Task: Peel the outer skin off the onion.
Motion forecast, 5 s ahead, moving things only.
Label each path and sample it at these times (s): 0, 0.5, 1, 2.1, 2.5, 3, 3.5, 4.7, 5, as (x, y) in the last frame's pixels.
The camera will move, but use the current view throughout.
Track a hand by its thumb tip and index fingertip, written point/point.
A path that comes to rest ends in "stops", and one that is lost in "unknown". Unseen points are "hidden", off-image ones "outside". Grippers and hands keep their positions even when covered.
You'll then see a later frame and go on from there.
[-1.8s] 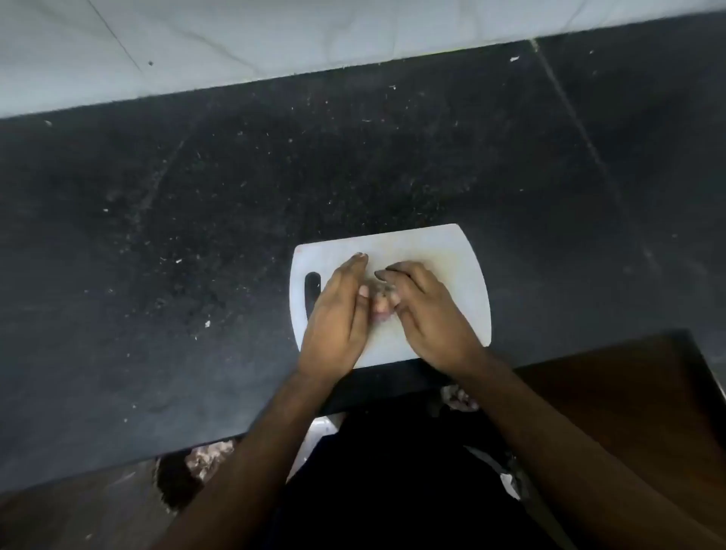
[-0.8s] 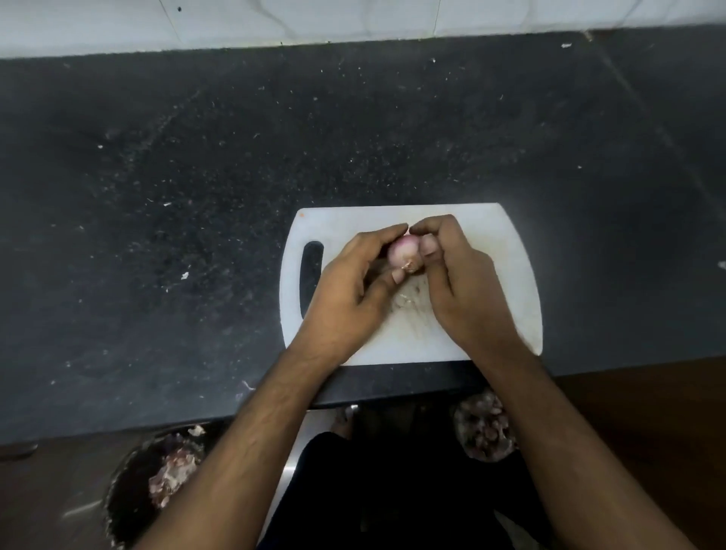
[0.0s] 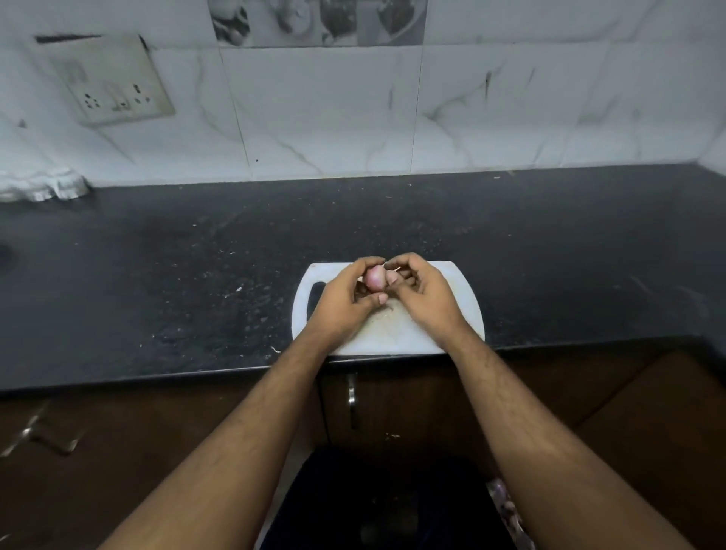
left hand: (385, 298)/(384, 265) (383, 297)/(378, 271) (383, 298)/(375, 274) (388, 291)/(375, 274) (396, 309)/(383, 283) (392, 287)/(379, 279) (393, 290)/(375, 278) (396, 303)/(384, 285) (393, 303)/(378, 293)
right hand: (390, 273)/(386, 270) (384, 279)/(383, 273) (378, 285)/(377, 275) (380, 272)/(374, 261) (392, 277)/(390, 280) (388, 275)/(385, 274) (391, 275)/(387, 279) (373, 281)/(382, 277) (373, 283)/(384, 287)

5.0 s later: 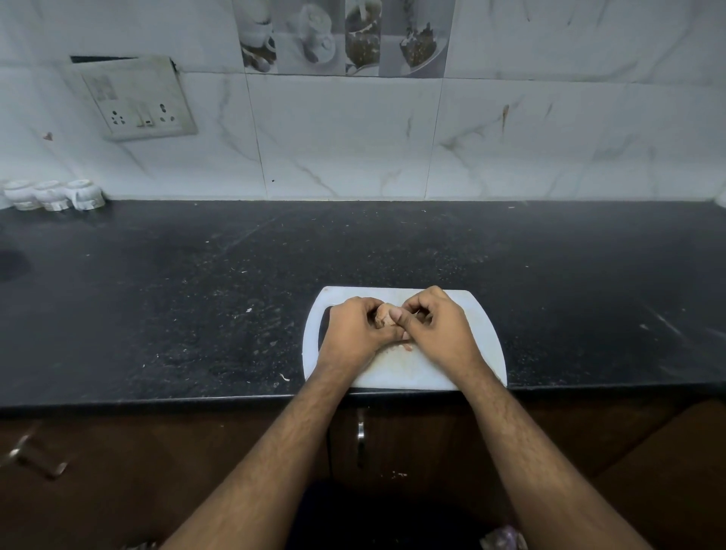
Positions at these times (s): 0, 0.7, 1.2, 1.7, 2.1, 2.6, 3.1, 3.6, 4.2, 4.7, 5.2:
small red onion: (386, 315) (389, 311) (388, 313) (386, 310) (386, 305) (385, 302) (379, 299) (390, 313) stops
left hand: (409, 333)/(393, 322) (403, 327)/(383, 300) (399, 321)/(387, 303) (399, 318)/(388, 303) (386, 307)/(390, 287) (379, 302)/(389, 285) (365, 297)/(386, 286) (388, 310)/(390, 286) (399, 316)/(395, 301) (388, 311)/(392, 298) (390, 314)/(395, 299)
right hand: (389, 311)/(401, 316) (412, 302)/(406, 303) (407, 306)/(401, 303) (404, 308)/(401, 310) (415, 307)/(415, 311) (397, 302)/(400, 301) (411, 312)/(406, 310) (398, 305)/(398, 302) (412, 305)/(408, 305) (400, 311)/(395, 303) (400, 310)/(394, 312)

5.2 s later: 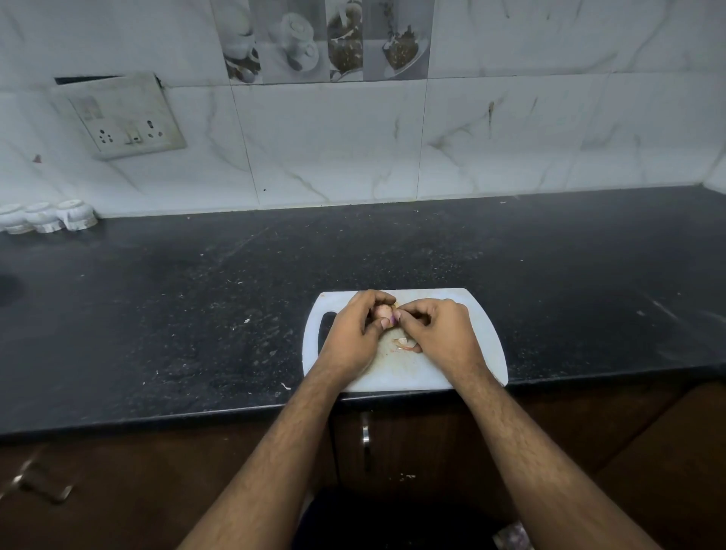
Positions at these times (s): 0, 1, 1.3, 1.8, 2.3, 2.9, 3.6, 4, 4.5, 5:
left hand: (388, 316)/(392, 301) (374, 312)/(387, 294) (373, 327)/(390, 302) (391, 304)/(391, 293) (402, 320)/(392, 292) (395, 324)/(394, 307) (394, 326)/(385, 304) (390, 334)/(386, 305) stops
right hand: (397, 311)/(392, 314) (415, 304)/(402, 296) (403, 301)/(397, 307) (406, 300)/(395, 299) (408, 298)/(404, 298) (399, 309)/(394, 306) (397, 309)/(394, 311) (394, 315)/(390, 312) (395, 318)/(391, 315) (393, 317)/(389, 308)

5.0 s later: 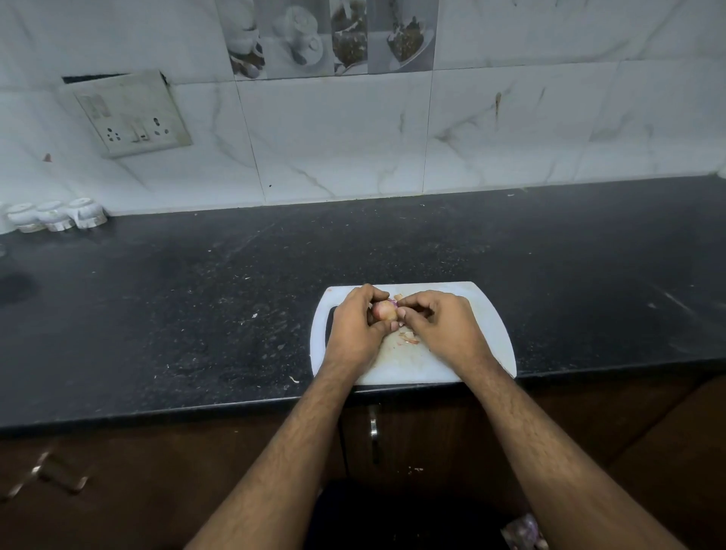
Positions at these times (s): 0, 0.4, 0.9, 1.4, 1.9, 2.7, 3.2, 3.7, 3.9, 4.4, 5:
right hand: (400, 311)/(396, 302) (401, 314)/(396, 306) (403, 315)/(400, 309) (404, 305)/(399, 305) (404, 307)/(402, 305) (405, 308)/(404, 308) (413, 307)/(414, 309) (404, 306)/(401, 302) (402, 309)/(402, 301) (403, 310)/(403, 305) (408, 310)/(411, 310)

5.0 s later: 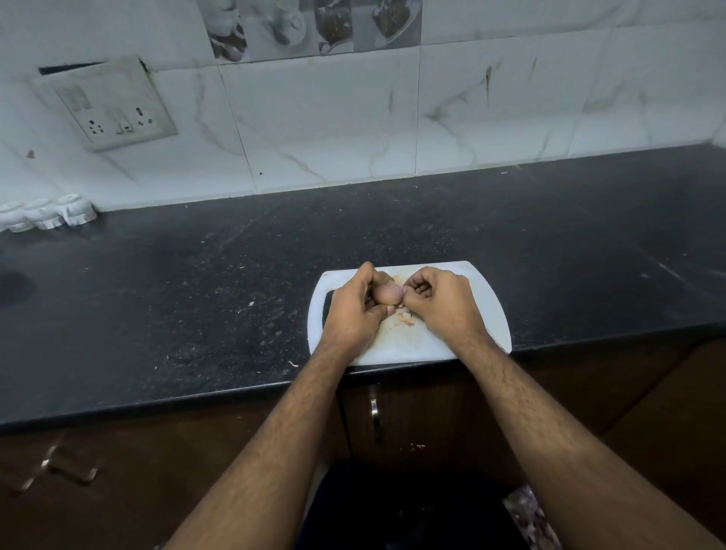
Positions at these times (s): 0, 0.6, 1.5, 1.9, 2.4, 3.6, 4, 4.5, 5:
small red onion: (388, 294) (382, 284) (378, 296) (379, 296) (374, 279) (380, 292) (382, 291) (372, 284) (378, 290)
left hand: (394, 306)/(388, 290) (391, 299)/(384, 273) (384, 308)/(387, 291) (388, 309)/(391, 289) (382, 284)/(375, 267) (392, 305)/(391, 276) (391, 304)/(391, 277) (384, 299)/(371, 276) (390, 292)/(383, 278)
right hand: (403, 291)/(406, 291) (401, 280)/(397, 276) (395, 298)/(390, 292) (394, 302)/(395, 302) (405, 298)/(404, 299) (395, 294)/(391, 289) (402, 293)/(406, 294) (392, 282)/(392, 275) (394, 293)/(387, 283)

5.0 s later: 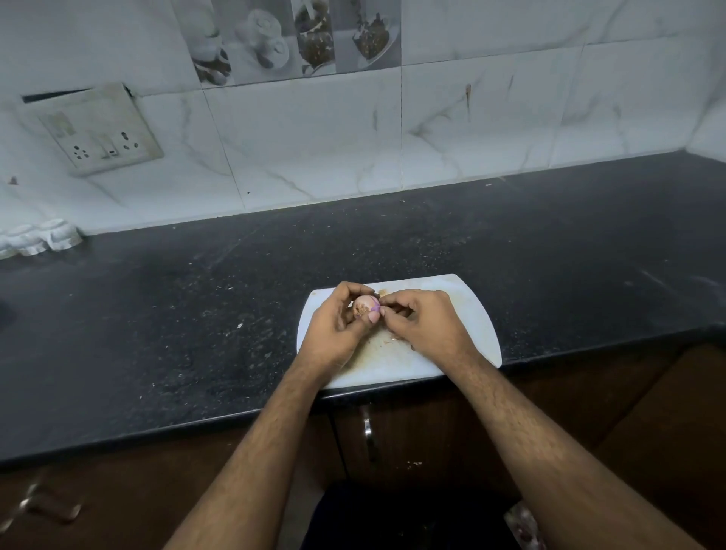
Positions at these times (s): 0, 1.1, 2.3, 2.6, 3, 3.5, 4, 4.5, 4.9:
left hand: (379, 310)/(372, 296) (375, 303)/(364, 291) (354, 289)/(360, 285) (357, 291)/(363, 288) (360, 296)/(371, 299) (359, 296)/(376, 303) (353, 290)/(377, 295) (358, 291)/(380, 307) (358, 292)/(378, 309)
right hand: (383, 310)/(376, 301) (380, 302)/(382, 302) (390, 303)/(386, 317) (373, 309)/(374, 300) (376, 312)/(376, 309) (382, 317)/(371, 312) (380, 309)/(370, 294) (384, 317)/(377, 311) (382, 318)/(373, 313)

